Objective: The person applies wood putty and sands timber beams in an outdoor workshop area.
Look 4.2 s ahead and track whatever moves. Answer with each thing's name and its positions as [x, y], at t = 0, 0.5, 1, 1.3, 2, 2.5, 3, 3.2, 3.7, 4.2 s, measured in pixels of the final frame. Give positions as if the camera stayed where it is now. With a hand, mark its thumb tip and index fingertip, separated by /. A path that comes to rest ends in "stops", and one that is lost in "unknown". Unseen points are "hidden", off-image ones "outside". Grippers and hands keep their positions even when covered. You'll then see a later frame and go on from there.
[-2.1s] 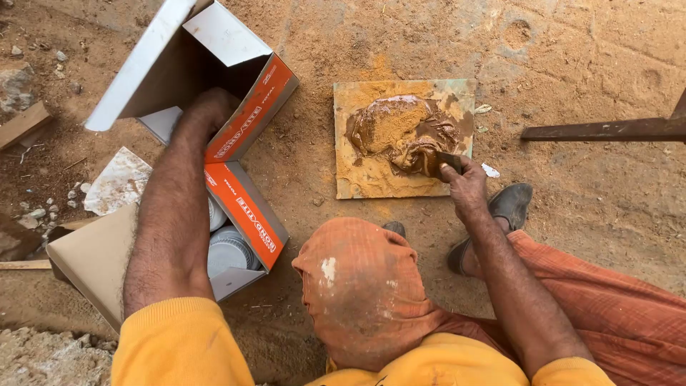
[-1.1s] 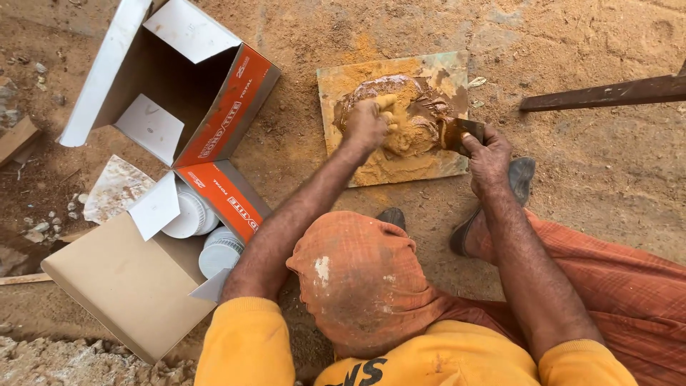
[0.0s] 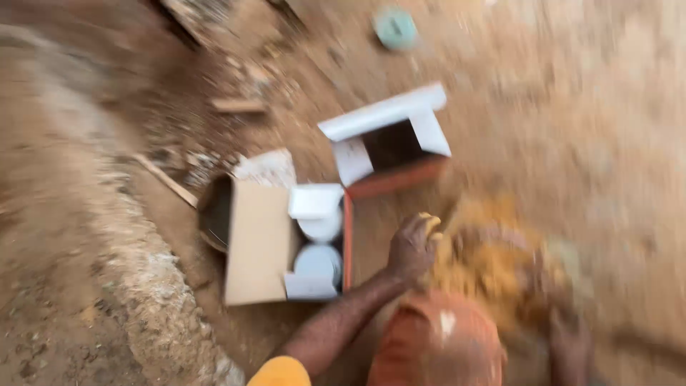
metal putty scraper: [557, 300] [560, 322] [523, 293] [517, 278] [498, 295] [508, 293] [510, 350] [504, 331] [520, 289] [493, 289]
left hand: [423, 217]/[415, 201] [428, 303]/[416, 263] [434, 295]/[424, 262] [438, 292]/[424, 258] [426, 288]/[421, 255] [424, 291]/[415, 257] [425, 296]/[415, 263] [426, 297]/[414, 262] [422, 296]/[415, 262] [418, 294]/[412, 259]
right hand: [564, 304]/[558, 289] [558, 320]/[565, 311] [529, 299]/[528, 292] [522, 294]/[518, 279] [513, 304]/[492, 295] [527, 306]/[511, 290] [512, 346]/[518, 349] [503, 328]/[515, 326] [517, 303]/[515, 286] [502, 299]/[487, 291]

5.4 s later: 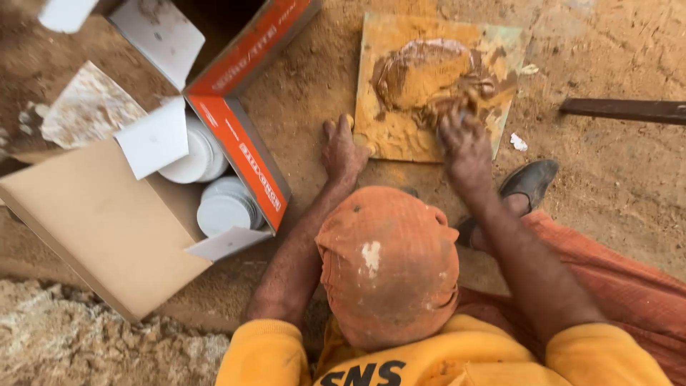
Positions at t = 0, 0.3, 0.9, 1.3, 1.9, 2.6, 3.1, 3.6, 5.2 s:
square mixing board with putty: [437, 90] [437, 90] [437, 90] [437, 90] [437, 90] [442, 126] outside outside hidden
metal putty scraper: [450, 109] [448, 135] [460, 128] [444, 139] [478, 150] [466, 159] outside outside hidden
left hand: [364, 152]/[343, 116] [358, 162]/[341, 129] [365, 158]/[347, 126] [361, 154]/[336, 124] [362, 154]/[333, 138] [335, 104]/[333, 125] outside outside unknown
right hand: [453, 136]/[442, 119] [463, 145]/[446, 134] [464, 141]/[455, 136] [457, 155]/[445, 139] [481, 149]/[493, 141] [470, 149]/[467, 143] outside outside unknown

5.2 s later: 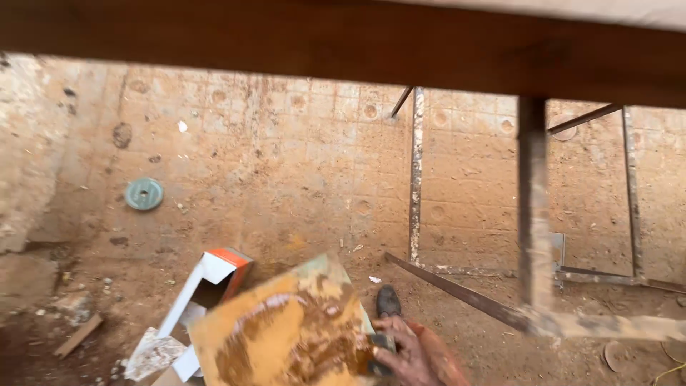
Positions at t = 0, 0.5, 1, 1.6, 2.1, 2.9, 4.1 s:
square mixing board with putty: [287, 335] outside hidden hidden hidden hidden hidden
metal putty scraper: [377, 354] outside hidden hidden hidden hidden hidden
right hand: [382, 344]/[376, 327] outside unknown

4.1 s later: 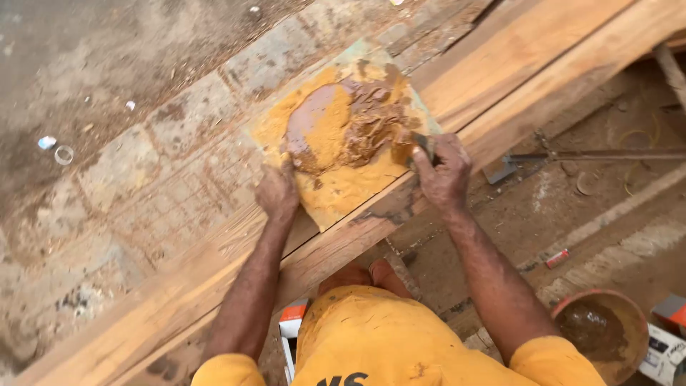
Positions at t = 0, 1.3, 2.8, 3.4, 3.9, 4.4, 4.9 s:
square mixing board with putty: [343, 132] [290, 127] stops
metal putty scraper: [416, 147] [448, 134] [511, 118] [496, 195] [556, 254] [510, 271] [511, 271]
long timber plank with dark knots: [381, 214] [415, 200] [443, 203] [391, 206] [385, 200] [375, 207] [395, 213]
left hand: [291, 160]/[269, 169] [309, 304]/[279, 269] [322, 161]/[312, 150] [341, 297]/[301, 255] [322, 301]/[283, 276] [314, 309]/[270, 281] [305, 323]/[279, 305]
right hand: [420, 149]/[421, 151] [451, 135]/[451, 140] [512, 112]/[517, 104] [515, 207]/[502, 171] [568, 269]/[569, 238] [528, 282]/[519, 249] [526, 289]/[524, 250]

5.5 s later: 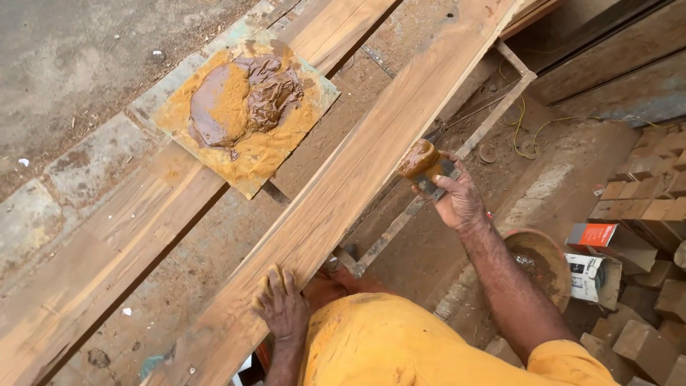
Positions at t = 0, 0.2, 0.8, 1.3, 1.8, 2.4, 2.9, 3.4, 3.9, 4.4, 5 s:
metal putty scraper: [431, 173] [435, 170] [533, 124] [578, 67] outside outside outside outside outside outside outside
long timber plank with dark knots: [343, 193] [344, 184] [342, 154] stops
left hand: [294, 287]/[284, 270] [307, 290]/[283, 276] [314, 243]/[290, 258] [323, 252]/[309, 269] [356, 186]/[352, 210] outside/[452, 4] outside outside outside outside outside
right hand: [437, 178]/[440, 154] [441, 178]/[441, 150] [556, 122]/[529, 112] [619, 54]/[574, 54] outside outside outside outside outside outside outside

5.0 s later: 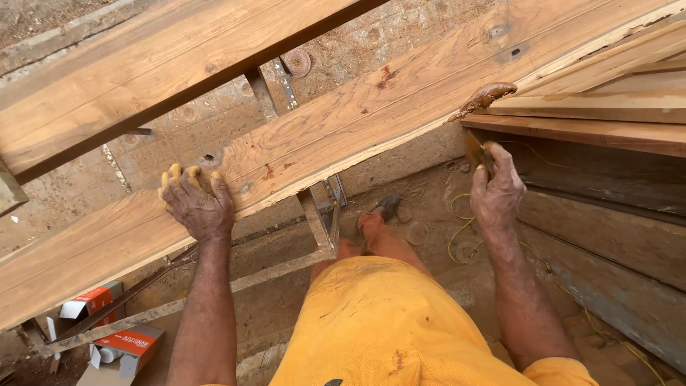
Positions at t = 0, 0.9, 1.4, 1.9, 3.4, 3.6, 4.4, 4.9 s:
metal putty scraper: [478, 152] [508, 129] [519, 90] [528, 70] [519, 80] [552, 69] [519, 73] [519, 61]
left hand: [218, 175]/[194, 170] [225, 181]/[195, 171] [226, 179]/[198, 169] [229, 179]/[201, 169] [224, 164]/[198, 156] [227, 165]/[202, 156] [229, 165]/[205, 158] [229, 165]/[204, 161]
right hand: [482, 164]/[489, 151] [518, 136]/[512, 113] [529, 87]/[522, 76] [539, 69]/[542, 60] [540, 86]/[515, 75] [546, 81]/[542, 73] [532, 69]/[512, 62] [522, 69]/[516, 60]

